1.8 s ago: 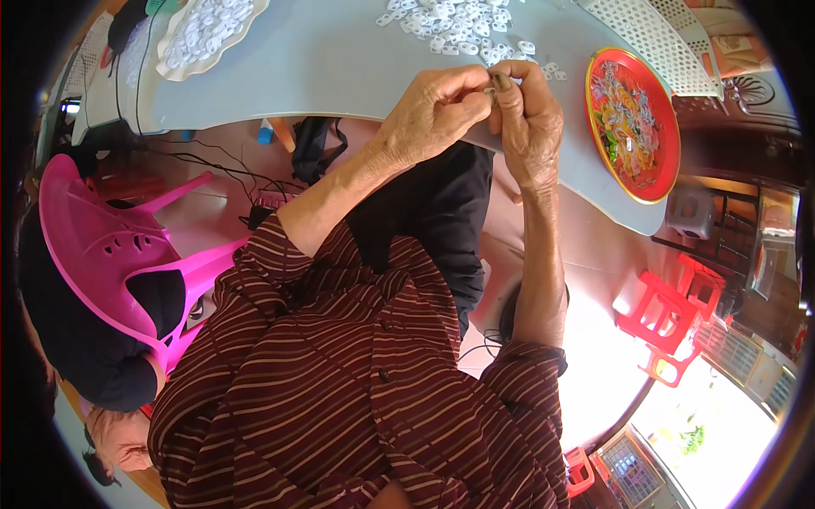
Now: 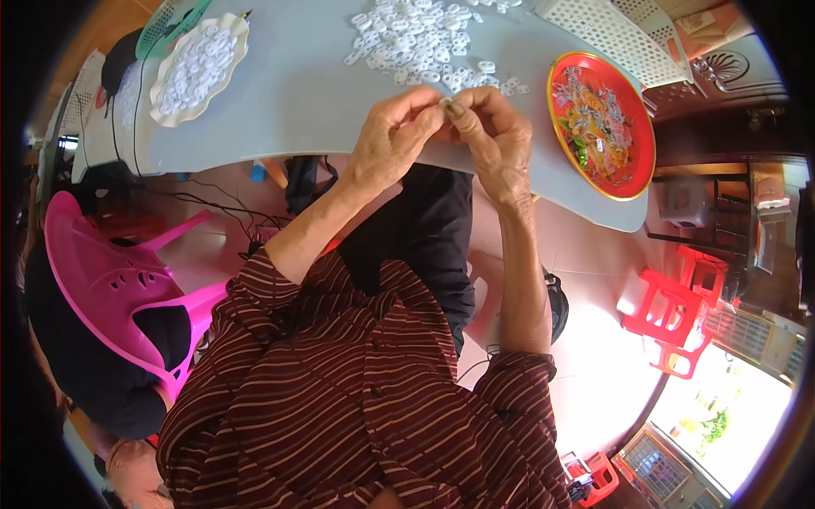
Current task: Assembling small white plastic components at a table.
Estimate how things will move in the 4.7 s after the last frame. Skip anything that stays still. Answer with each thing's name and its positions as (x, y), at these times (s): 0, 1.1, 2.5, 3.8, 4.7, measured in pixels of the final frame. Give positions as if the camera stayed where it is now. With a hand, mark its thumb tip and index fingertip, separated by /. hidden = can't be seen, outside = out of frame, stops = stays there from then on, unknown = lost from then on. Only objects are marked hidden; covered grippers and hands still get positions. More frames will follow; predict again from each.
small white plastic component: (444, 103) (442, 116) (465, 98) (454, 105) (457, 102)
left hand: (446, 110)/(450, 118) (435, 58)/(435, 50) (454, 70)/(455, 81) (445, 89)/(435, 95) (459, 83)/(444, 98)
right hand: (457, 102)/(455, 109) (442, 122)/(442, 116) (469, 96)/(463, 95) (455, 104)/(469, 85) (459, 104)/(471, 81)

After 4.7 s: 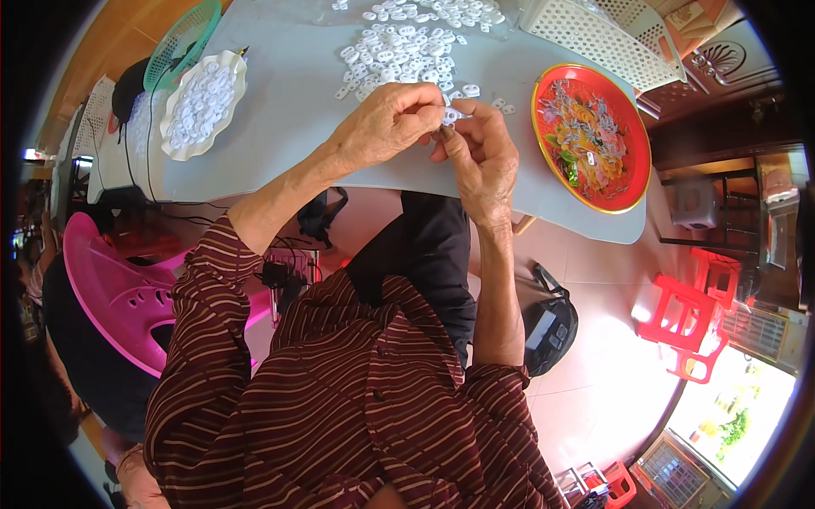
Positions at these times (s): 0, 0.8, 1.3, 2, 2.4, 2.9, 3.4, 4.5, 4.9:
white oval plastic cover with holes: (452, 116) (433, 131) (430, 134) (433, 135) (437, 139) hidden hidden hidden hidden
small white plastic component: hidden hidden hidden hidden hidden hidden (478, 95) (433, 120) (418, 125)
left hand: (442, 111)/(430, 126) (424, 125)/(420, 137) (419, 125)/(419, 136) (419, 130)/(421, 142) (421, 130)/(418, 145) (424, 134)/(427, 154) (430, 137)/(431, 147) (424, 111)/(433, 117) (410, 116)/(418, 121)
right hand: (445, 131)/(455, 107) (423, 146)/(434, 121) (423, 150)/(432, 124) (428, 148)/(435, 127) (433, 147)/(438, 132) (591, 12)/(589, 10) (483, 97)/(478, 88) (439, 110)/(441, 120) (428, 116)/(424, 122)

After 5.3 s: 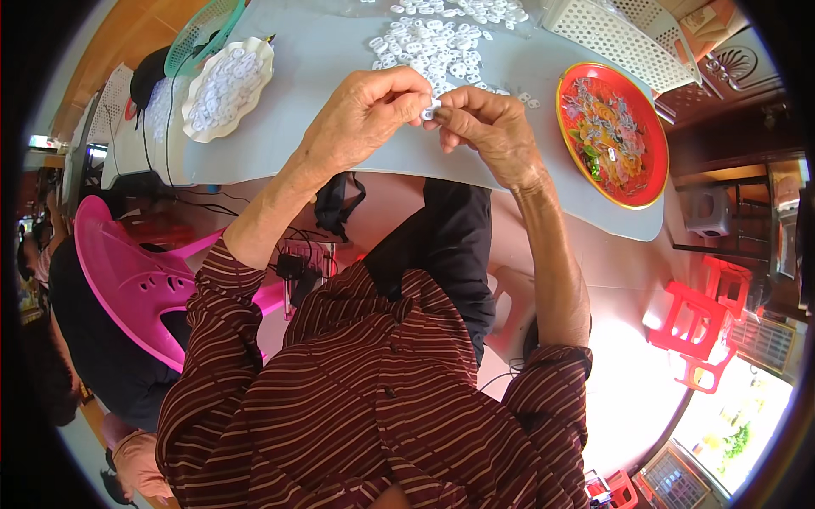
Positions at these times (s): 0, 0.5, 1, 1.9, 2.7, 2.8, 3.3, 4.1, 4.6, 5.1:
small white plastic component: (428, 113) (621, 11) hidden hidden hidden hidden hidden hidden hidden hidden
small white plastic component: hidden (537, 105) (526, 101) (455, 107) (453, 121) (457, 121) (453, 117) (455, 124) (461, 126) (461, 128)
left hand: (425, 97)/(427, 105) (436, 115)/(439, 119) (430, 123)/(435, 120) (462, 111)/(467, 110) (454, 118)/(466, 134) (457, 117)/(468, 132) (455, 122)/(463, 138) (455, 121)/(465, 131) (461, 127)/(465, 136) (465, 129)/(466, 138)
right hand: (443, 111)/(434, 112) (631, 5)/(626, 11) (548, 104)/(545, 102) (481, 115)/(478, 111) (472, 127)/(466, 114) (492, 106)/(487, 95) (492, 45)/(491, 43) (491, 120)/(487, 116) (479, 120)/(477, 103) (479, 122)/(477, 108)

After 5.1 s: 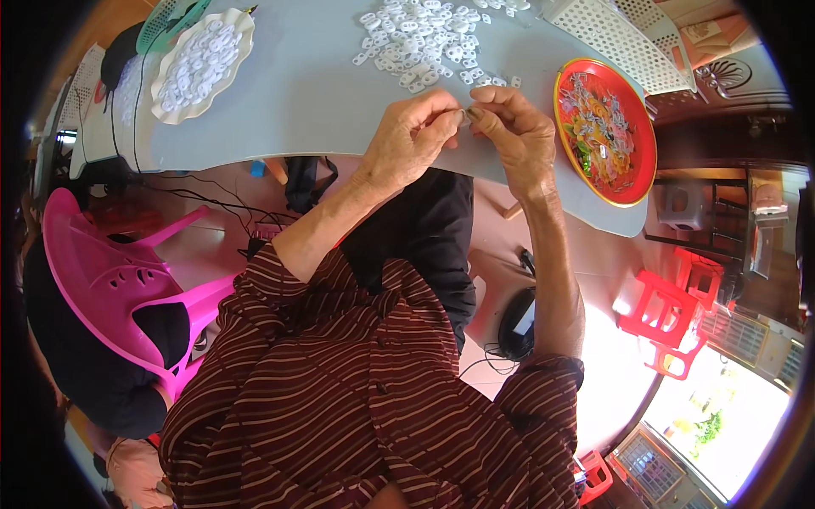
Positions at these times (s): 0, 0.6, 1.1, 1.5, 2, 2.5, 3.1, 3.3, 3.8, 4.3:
small white plastic component: (463, 117) (464, 122) (459, 115) (458, 114) (456, 116) (457, 113) (472, 105) stops
white oval plastic cover with holes: hidden hidden hidden hidden hidden hidden (464, 98) (467, 93) (467, 81) (473, 86)
left hand: (460, 116)/(459, 125) (458, 122)/(457, 130) (455, 114)/(453, 126) (417, 80)/(418, 83) (432, 84)/(441, 69) (421, 83)/(430, 71) (458, 79)/(457, 95) (458, 75)/(462, 93) (459, 76)/(451, 90) (466, 76)/(454, 91)
right hand: (475, 110)/(473, 95) (465, 110)/(470, 119) (463, 103)/(469, 119) (463, 111)/(460, 118) (455, 117)/(454, 115) (456, 114)/(453, 111) (472, 106)/(471, 95) (472, 104)/(477, 91) (472, 104)/(478, 84) (475, 104)/(482, 84)

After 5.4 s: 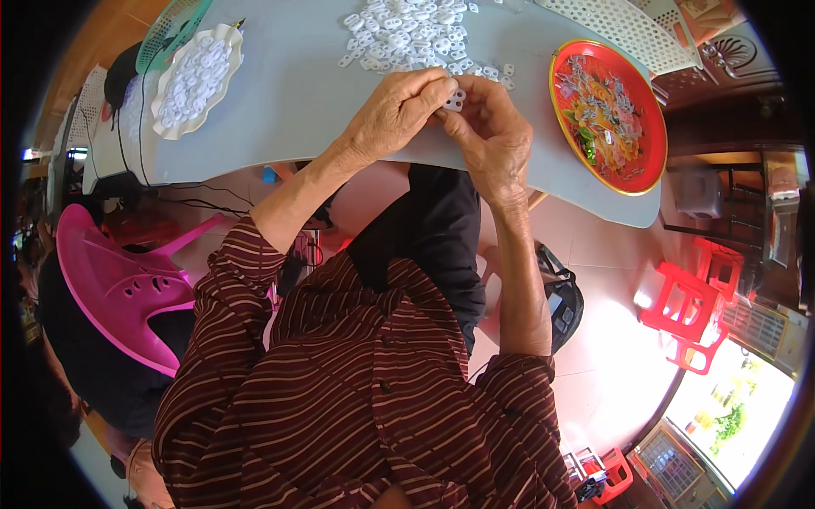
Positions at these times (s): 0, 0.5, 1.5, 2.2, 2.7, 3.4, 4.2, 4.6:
small white plastic component: hidden hidden hidden hidden (463, 58) (459, 64) (452, 75) hidden
left hand: (454, 83)/(446, 97) (454, 87)/(442, 102) (425, 71)/(437, 101) (397, 62)/(417, 66) (423, 66)/(436, 78) (453, 70)/(455, 72) (448, 72)/(455, 82) (451, 86)/(454, 96)
right hand: (441, 116)/(455, 87) (447, 114)/(461, 102) (554, 26)/(543, 20) (483, 57)/(480, 52) (471, 54)/(481, 54) (464, 72)/(475, 73) (464, 72)/(461, 71) (504, 34)/(505, 36)

